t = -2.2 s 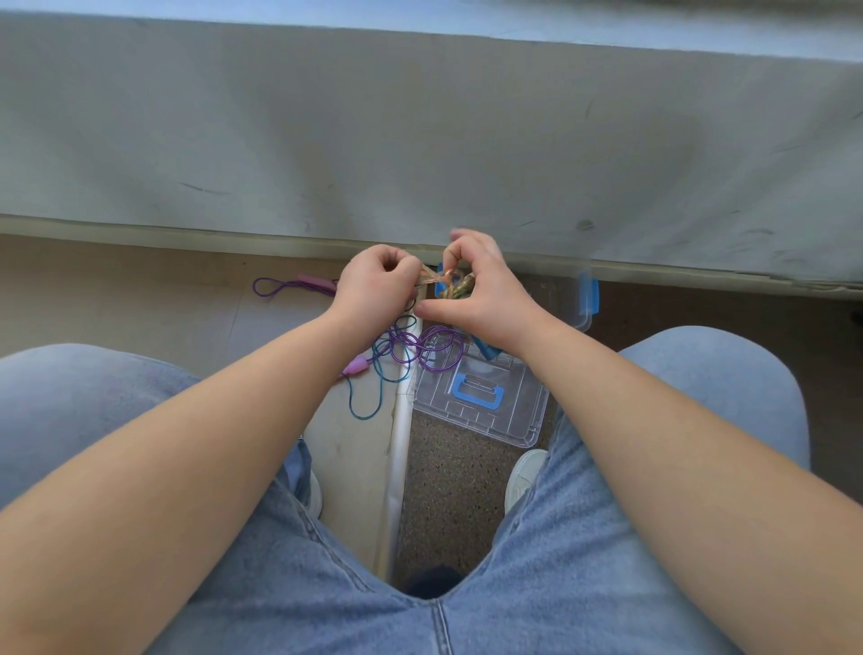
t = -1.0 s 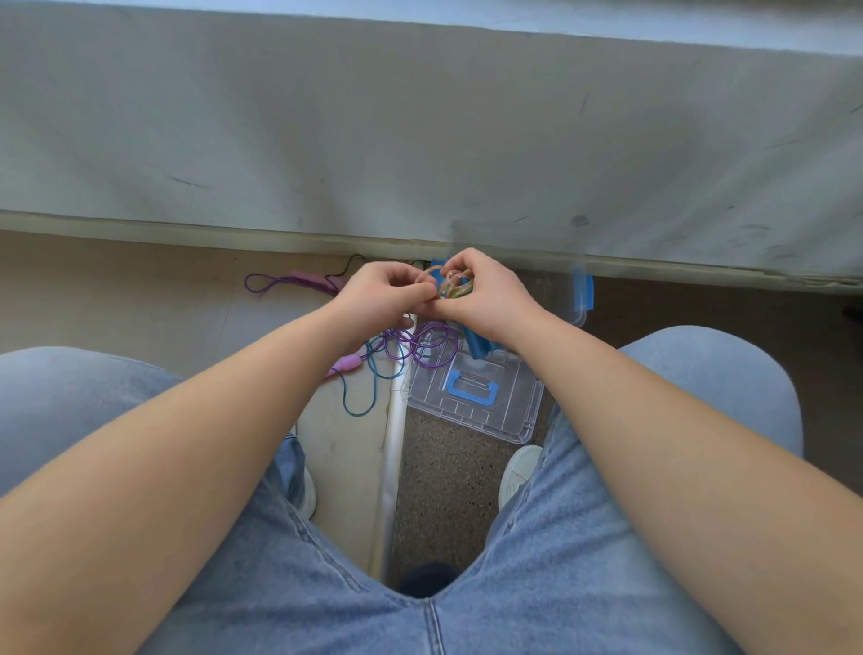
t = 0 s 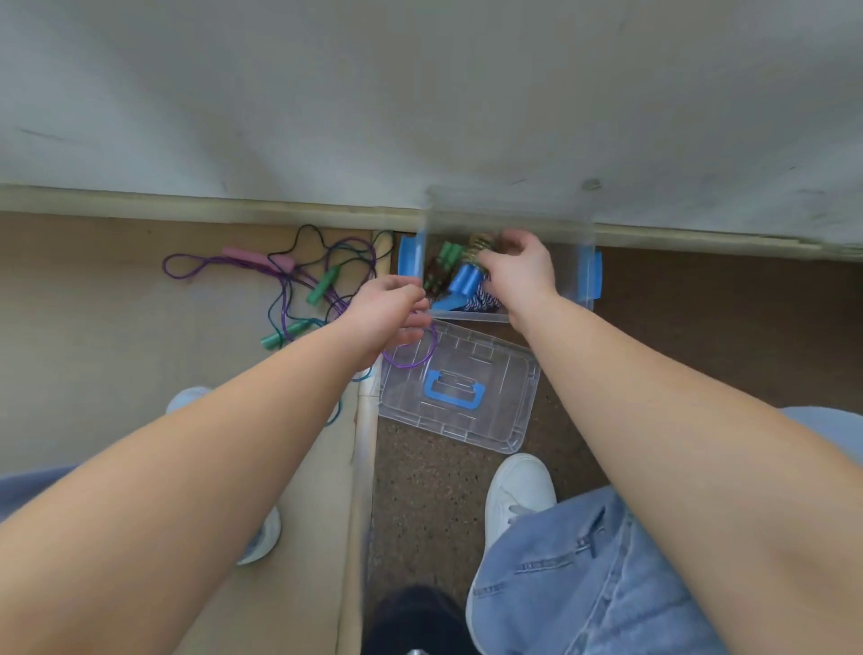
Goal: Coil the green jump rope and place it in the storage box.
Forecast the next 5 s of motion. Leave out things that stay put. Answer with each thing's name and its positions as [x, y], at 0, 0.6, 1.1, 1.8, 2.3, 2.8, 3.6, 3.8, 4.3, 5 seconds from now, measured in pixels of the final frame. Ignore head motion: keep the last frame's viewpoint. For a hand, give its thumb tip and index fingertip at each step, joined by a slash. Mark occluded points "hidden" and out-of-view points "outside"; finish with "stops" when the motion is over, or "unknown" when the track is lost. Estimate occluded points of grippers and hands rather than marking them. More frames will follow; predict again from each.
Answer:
green jump rope: [313, 300] [313, 300] [313, 300] [321, 312] [322, 294] [338, 276] [348, 335] [370, 330] [384, 320] [372, 332]
left hand: [418, 289]/[421, 283] [358, 312]/[370, 304] [319, 313]/[316, 300] [313, 340]/[298, 329] [318, 303]/[310, 292] [320, 316]/[315, 272] [346, 339]/[369, 333] [367, 336]/[398, 334] [371, 298]/[400, 301] [346, 267]/[381, 291]
right hand: [479, 253]/[497, 233] [412, 310]/[404, 300] [345, 310]/[346, 300] [327, 289]/[331, 294] [317, 297]/[310, 290] [356, 259]/[353, 252] [360, 368]/[356, 320] [386, 355]/[360, 306] [390, 349]/[366, 298] [363, 359]/[349, 379]

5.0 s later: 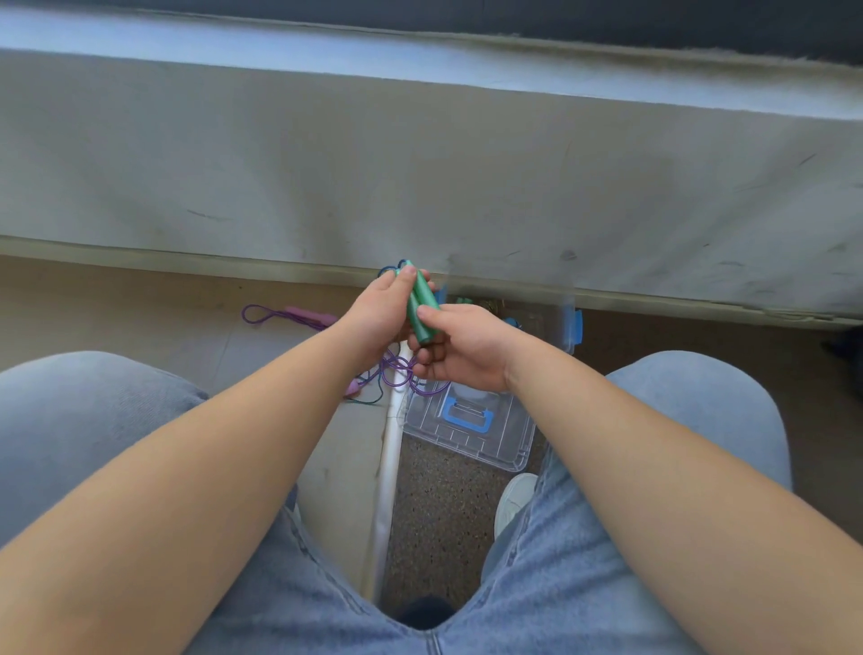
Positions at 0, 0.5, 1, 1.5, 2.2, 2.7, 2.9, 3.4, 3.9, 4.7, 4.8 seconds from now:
green jump rope: [421, 303] [418, 285] [412, 324] [392, 338] [397, 360] [433, 295] [421, 346] [439, 280] [391, 316] [387, 353] [382, 333]
left hand: [409, 263]/[427, 280] [382, 252]/[401, 288] [423, 349]/[420, 351] [409, 305]/[379, 331] [429, 312]/[392, 325] [424, 331]/[405, 341] [440, 326]/[400, 332] [411, 314]/[394, 344] [391, 285]/[380, 312] [401, 293]/[370, 331] [381, 340]/[384, 337]
right hand: [417, 311]/[407, 325] [419, 302]/[408, 316] [439, 342]/[442, 337] [408, 346]/[414, 350] [419, 360]/[416, 359] [446, 308]/[460, 315] [437, 349]/[440, 347] [454, 297]/[463, 302] [410, 332]/[418, 338] [406, 363]/[407, 371] [399, 356]/[389, 365]

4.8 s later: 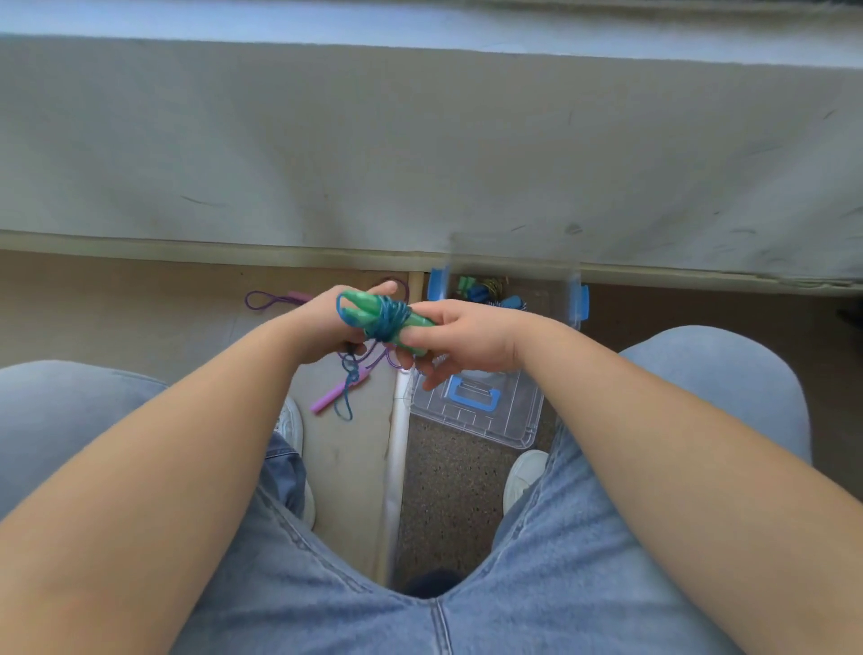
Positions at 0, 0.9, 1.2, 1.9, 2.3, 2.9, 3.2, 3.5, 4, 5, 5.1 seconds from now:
green jump rope: [382, 316] [396, 279] [429, 297] [411, 257] [448, 267] [407, 356] [412, 273] [428, 266] [432, 266] [397, 309] [399, 309]
left hand: [382, 322]/[385, 319] [384, 290]/[370, 323] [423, 307]/[394, 330] [388, 258]/[384, 287] [428, 320]/[409, 335] [408, 291]/[375, 313] [386, 275]/[396, 309] [410, 282]/[402, 310] [402, 280]/[406, 280] [384, 259]/[364, 291] [386, 261]/[370, 294]
right hand: [400, 339]/[390, 348] [410, 302]/[418, 315] [444, 306]/[458, 311] [419, 274]/[411, 286] [459, 274]/[464, 289] [425, 359]/[433, 366] [421, 287]/[416, 295] [441, 275]/[449, 286] [442, 274]/[448, 292] [417, 316]/[426, 313] [422, 313]/[425, 304]

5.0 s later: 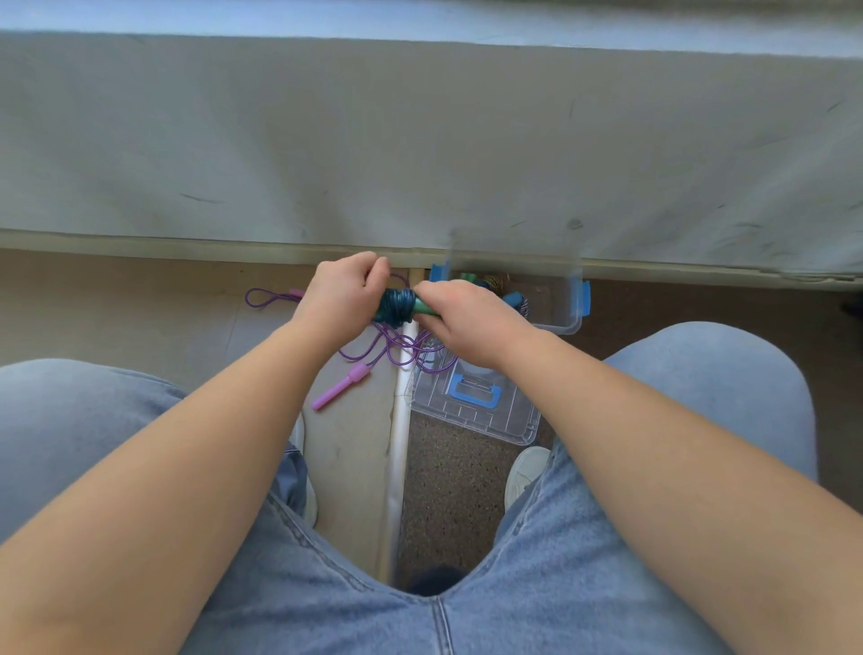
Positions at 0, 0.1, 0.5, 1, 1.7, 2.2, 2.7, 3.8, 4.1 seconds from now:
green jump rope: [396, 307] [399, 305] [417, 300] [427, 293] [424, 299] [426, 306] [437, 311] [419, 354] [437, 336]
left hand: [383, 255]/[363, 288] [386, 258]/[370, 292] [402, 264]/[395, 299] [414, 291]/[412, 286] [409, 272]/[414, 274] [410, 272]/[416, 277] [415, 285]/[425, 289] [385, 280]/[397, 287] [402, 261]/[412, 272]
right hand: [417, 313]/[426, 310] [422, 310]/[425, 301] [396, 304]/[402, 269] [431, 283]/[421, 271] [428, 274]/[423, 267] [429, 279]/[431, 280] [428, 287]/[422, 279] [401, 326]/[410, 315] [417, 305]/[426, 296]

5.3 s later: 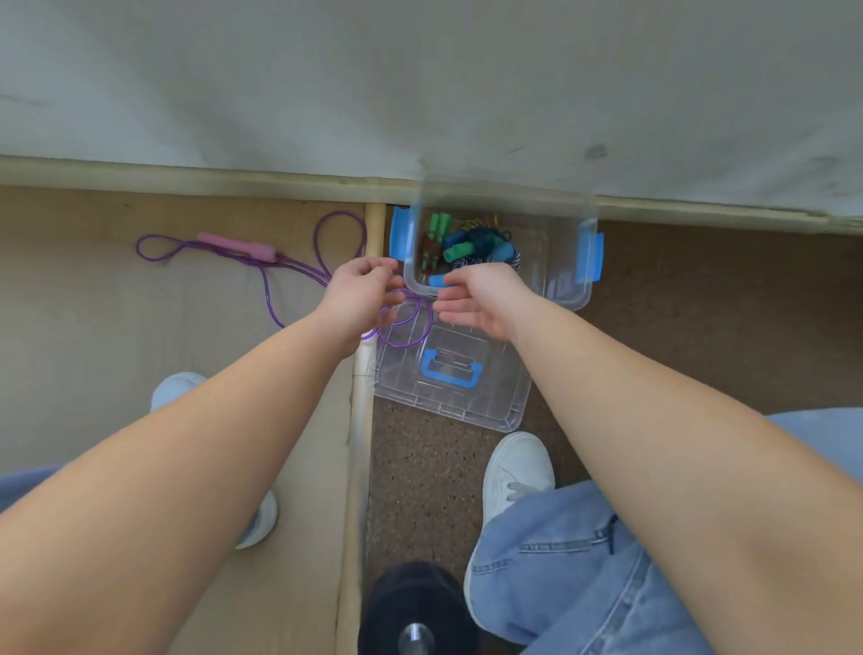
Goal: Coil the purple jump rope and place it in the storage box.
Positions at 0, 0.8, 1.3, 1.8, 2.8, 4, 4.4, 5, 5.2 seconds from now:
purple jump rope with pink handles: [321, 274] [292, 291] [280, 288] [267, 270] [311, 291] [305, 330] [328, 277] [352, 265] [341, 271]
left hand: [383, 266]/[396, 265] [302, 348]/[283, 340] [297, 351]/[294, 349] [282, 327]/[282, 351] [349, 261]/[363, 285] [311, 287]/[321, 288] [300, 317]/[316, 282] [247, 280]/[276, 266] [279, 317]/[270, 262]
right hand: [450, 279]/[446, 283] [326, 285]/[320, 292] [269, 261]/[272, 243] [274, 248]/[279, 253] [354, 294]/[365, 337] [375, 379]/[343, 386] [379, 293]/[362, 303] [438, 285]/[421, 277] [418, 290]/[399, 281]

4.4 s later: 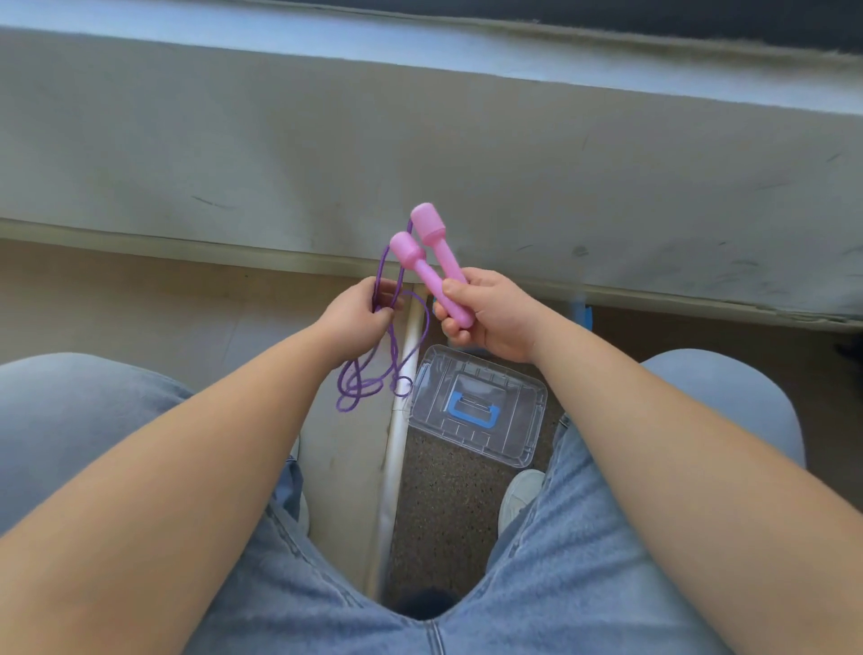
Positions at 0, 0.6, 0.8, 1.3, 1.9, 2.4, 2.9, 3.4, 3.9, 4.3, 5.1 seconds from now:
purple jump rope with pink handles: [418, 273] [429, 272] [423, 275] [418, 299] [424, 301] [419, 341] [425, 333] [416, 291] [400, 308] [413, 327] [418, 304]
left hand: [388, 311]/[400, 292] [364, 285]/[379, 281] [377, 309]/[374, 281] [375, 274]/[387, 292] [412, 312]/[410, 291] [424, 309]/[418, 277] [422, 309]/[433, 287] [359, 244]/[383, 250] [362, 262]/[370, 254] [374, 272]/[394, 264] [381, 253]/[390, 253]
right hand: [443, 284]/[433, 290] [474, 292]/[463, 289] [462, 292]/[451, 289] [445, 325]/[446, 309] [452, 280]/[449, 291] [451, 344]/[445, 353] [425, 291]/[420, 317] [453, 304]/[453, 310] [457, 270]/[463, 297] [424, 300]/[443, 262] [423, 315]/[415, 313]

